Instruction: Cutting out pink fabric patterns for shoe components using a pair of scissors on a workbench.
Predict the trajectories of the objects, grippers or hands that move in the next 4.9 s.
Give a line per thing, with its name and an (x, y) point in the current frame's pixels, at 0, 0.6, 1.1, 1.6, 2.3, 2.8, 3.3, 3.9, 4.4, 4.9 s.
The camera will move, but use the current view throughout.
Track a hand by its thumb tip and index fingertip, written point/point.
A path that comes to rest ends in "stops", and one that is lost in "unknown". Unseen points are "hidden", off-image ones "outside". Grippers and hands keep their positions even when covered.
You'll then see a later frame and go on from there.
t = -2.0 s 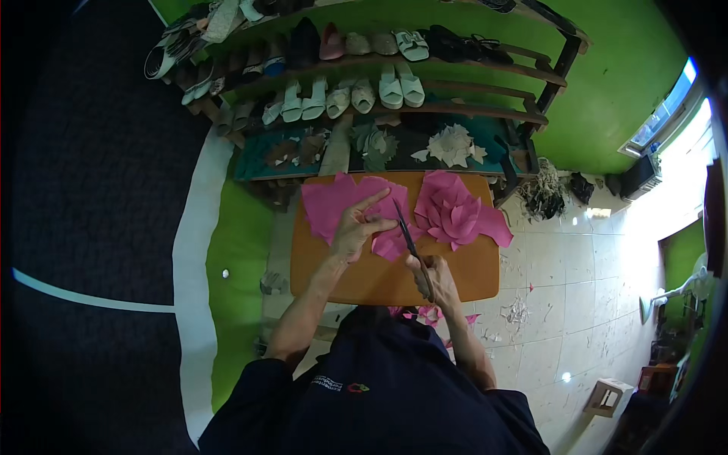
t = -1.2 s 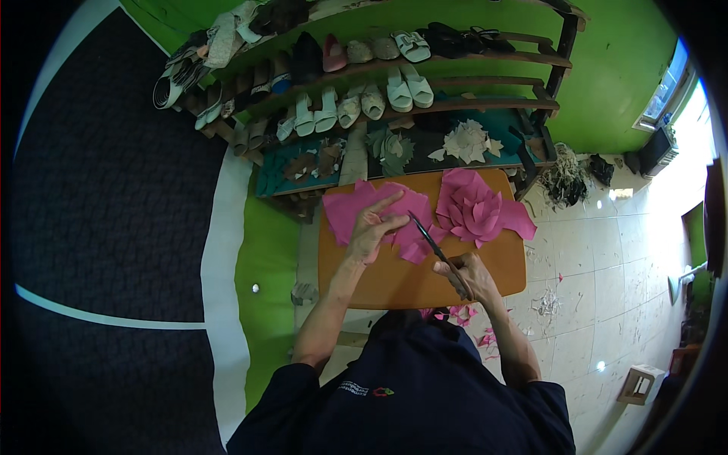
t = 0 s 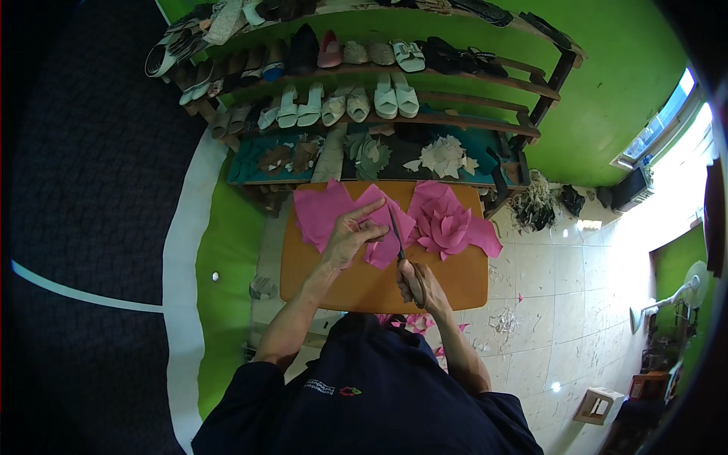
large metal scissors: (403, 254) (408, 253) (406, 253) (401, 259) (403, 260) (401, 260) (402, 266) (403, 276) (405, 280) (403, 285)
pink U-shaped fabric piece: (386, 227) (392, 227) (395, 229) (379, 229) (378, 236) (378, 237) (378, 246) (376, 256) stops
left hand: (385, 231)/(383, 202) (395, 230)/(384, 204) (399, 227)/(387, 205) (382, 221)/(376, 207) (388, 237)/(385, 217) (390, 238)/(383, 214) (390, 250)/(386, 228) (373, 264)/(385, 250) (373, 265)/(385, 253) (371, 268)/(382, 256)
right hand: (400, 262)/(405, 286) (405, 258)/(407, 282) (403, 256)/(405, 281) (401, 267)/(401, 286) (392, 269)/(404, 283) (390, 268)/(405, 289) (395, 274)/(409, 296) (395, 287)/(411, 299) (396, 290)/(413, 300) (393, 296)/(411, 309)

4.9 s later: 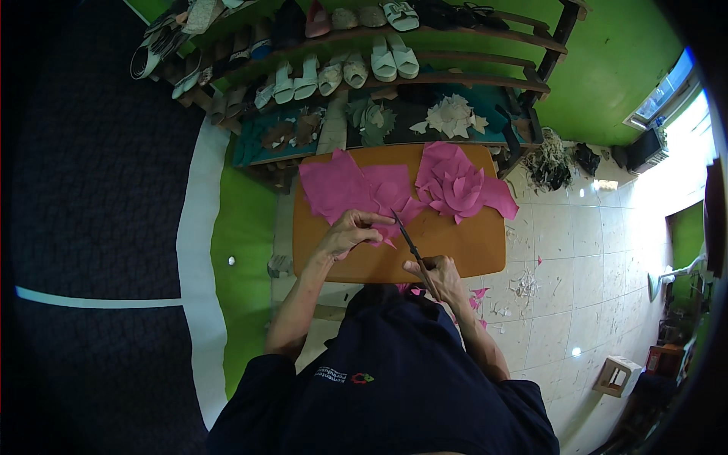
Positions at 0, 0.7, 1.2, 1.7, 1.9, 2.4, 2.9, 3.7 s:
large metal scissors: (415, 253) (423, 267) (442, 284) (444, 282) (460, 288) (471, 297) (473, 290) (477, 264)
pink U-shaped fabric piece: (382, 229) (348, 232) (347, 248) (333, 255) stops
pink fabric pattern piece: (397, 201) (397, 201) (397, 201) (397, 201) (397, 201) (405, 207) (424, 239) (458, 269)
left hand: (380, 237)/(392, 224) (343, 245)/(354, 221) (356, 264)/(342, 246) (386, 263)/(370, 244) (414, 260)/(410, 250) (410, 236)/(409, 221) (416, 261)/(420, 245) (450, 258)/(451, 259)
right hand: (405, 265)/(426, 277) (412, 281)/(426, 287) (435, 293)/(452, 312) (438, 291)/(454, 308) (453, 298)/(462, 315) (463, 304)/(467, 318) (465, 296)/(470, 315) (455, 277)/(467, 275)

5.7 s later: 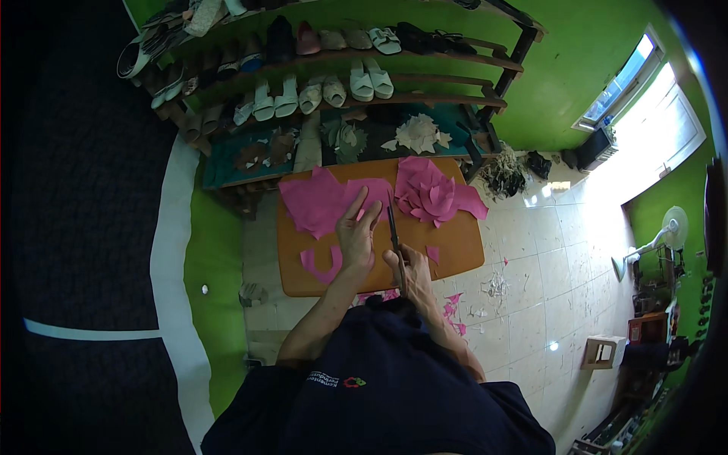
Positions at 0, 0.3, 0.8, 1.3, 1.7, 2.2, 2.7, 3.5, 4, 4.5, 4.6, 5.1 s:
large metal scissors: (396, 245) (396, 245) (402, 244) (407, 240) (414, 241) (410, 251) (414, 249) (413, 246) (421, 244) (445, 230) (438, 232) (410, 251)
pink fabric pattern piece: (371, 202) (376, 204) (385, 203) (389, 206) (395, 210) (388, 207) (392, 208) (395, 212) (402, 212) (402, 229) (399, 225) (388, 206)
left hand: (377, 206)/(366, 189) (382, 211)/(371, 194) (388, 212)/(377, 195) (398, 214)/(387, 197) (398, 212)/(389, 199) (398, 217)/(396, 196) (402, 219)/(400, 197) (404, 226)/(402, 198) (410, 230)/(401, 191) (406, 229)/(405, 208) (404, 222)/(403, 203) (394, 227)/(403, 197)
right hand: (384, 252)/(395, 265) (384, 252)/(397, 270) (388, 251)/(403, 271) (395, 246)/(406, 265) (404, 249)/(408, 272) (400, 261)/(412, 278) (403, 260)/(416, 277) (401, 256)/(413, 275) (408, 253)/(417, 272) (413, 241)/(426, 243) (412, 241)/(421, 247) (404, 264)/(414, 278)

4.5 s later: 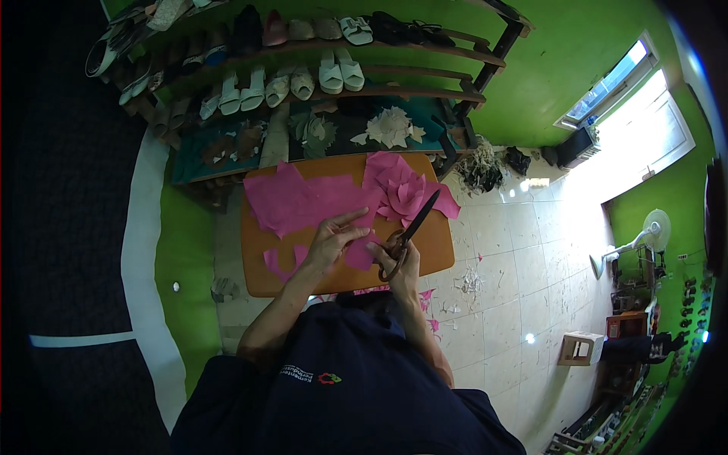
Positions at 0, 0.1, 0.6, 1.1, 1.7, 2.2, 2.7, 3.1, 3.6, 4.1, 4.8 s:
large metal scissors: (407, 234) (400, 236) (370, 256) (370, 255) (369, 250) (371, 247) (375, 244) (373, 245) (376, 243) (375, 240) (380, 236)
pink fabric pattern piece: (361, 233) (357, 229) (346, 208) (346, 210) (345, 209) (348, 211) (355, 211) (356, 214) (358, 215) stops
left hand: (365, 233)/(365, 209) (363, 226)/(363, 204) (352, 231)/(363, 199) (350, 231)/(363, 201) (352, 226)/(362, 199) (357, 233)/(366, 203) (363, 228)/(364, 198) (360, 217)/(357, 198) (364, 222)/(359, 202) (363, 220)/(357, 201) (369, 224)/(362, 202)
right hand: (372, 246)/(387, 248) (372, 246)/(382, 251) (362, 271)/(375, 283) (363, 268)/(379, 285) (366, 265)/(374, 284) (369, 259)/(378, 281) (371, 258)/(377, 276) (369, 254)/(370, 272) (370, 250)/(368, 266) (368, 247)/(369, 268) (372, 241)/(369, 259)

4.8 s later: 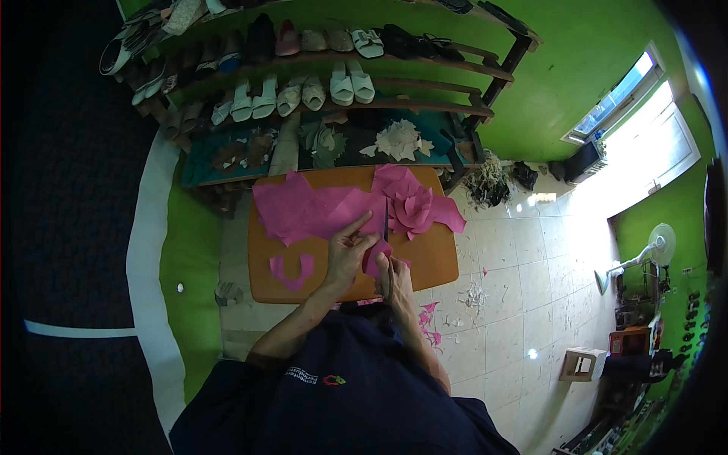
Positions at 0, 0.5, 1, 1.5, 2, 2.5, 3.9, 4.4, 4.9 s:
large metal scissors: (387, 248) (384, 243) (377, 246) (379, 248) (376, 254) (382, 247) (380, 265) (379, 262) (374, 262)
pink fabric pattern piece: (370, 224) (368, 224) (360, 221) (357, 214) (354, 214) (361, 217) (361, 227) (357, 222) (357, 220)
left hand: (377, 236)/(370, 214) (370, 234)/(364, 211) (369, 228)/(361, 211) (366, 226)/(360, 204) (363, 222)/(359, 199) (372, 229)/(366, 202) (365, 235)/(369, 201) (362, 239)/(369, 203) (356, 227)/(359, 196)
right hand: (378, 253)/(375, 270) (376, 254)/(375, 273) (368, 256)/(371, 275) (371, 256)/(381, 277) (369, 260)/(377, 285) (372, 257)/(382, 276) (371, 274)/(386, 297) (370, 272)/(385, 296) (367, 271)/(379, 296)

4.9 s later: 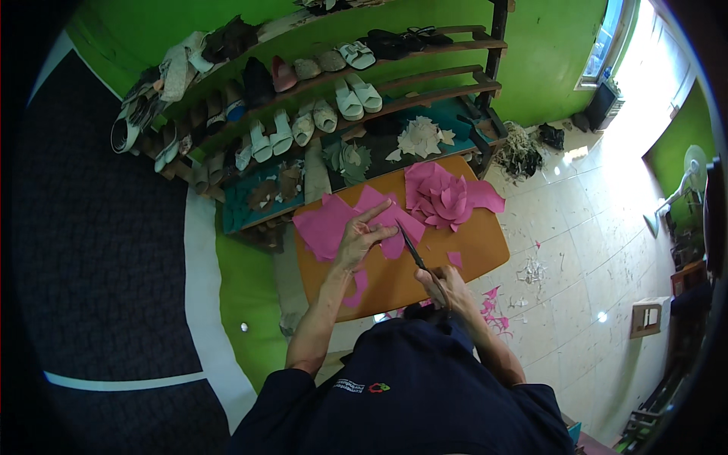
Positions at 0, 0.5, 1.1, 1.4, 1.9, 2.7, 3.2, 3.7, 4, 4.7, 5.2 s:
large metal scissors: (419, 262) (417, 254) (421, 250) (418, 246) (425, 244) (428, 265) (427, 263) (424, 262) (424, 265) (433, 268) (424, 270)
pink fabric pattern piece: (392, 225) (393, 230) (399, 228) (403, 230) (411, 228) (395, 235) (396, 241) (392, 239) (392, 242) (392, 241) (395, 226)
left hand: (393, 232)/(389, 202) (397, 240)/(392, 208) (402, 235)/(392, 206) (403, 233)/(389, 207) (412, 227)/(396, 204) (391, 245)/(398, 230) (392, 247)/(400, 231) (389, 247)/(398, 231) (391, 250)/(401, 234) (385, 235)/(381, 215) (389, 234)/(387, 217)
right hand: (413, 271)/(431, 293) (415, 264)/(432, 287) (418, 256)/(428, 278) (417, 255)/(426, 277) (422, 250)/(428, 275) (424, 275)/(434, 290) (421, 275)/(437, 289) (416, 275)/(436, 292) (415, 277)/(433, 293) (424, 278)/(439, 300) (417, 283)/(432, 298)

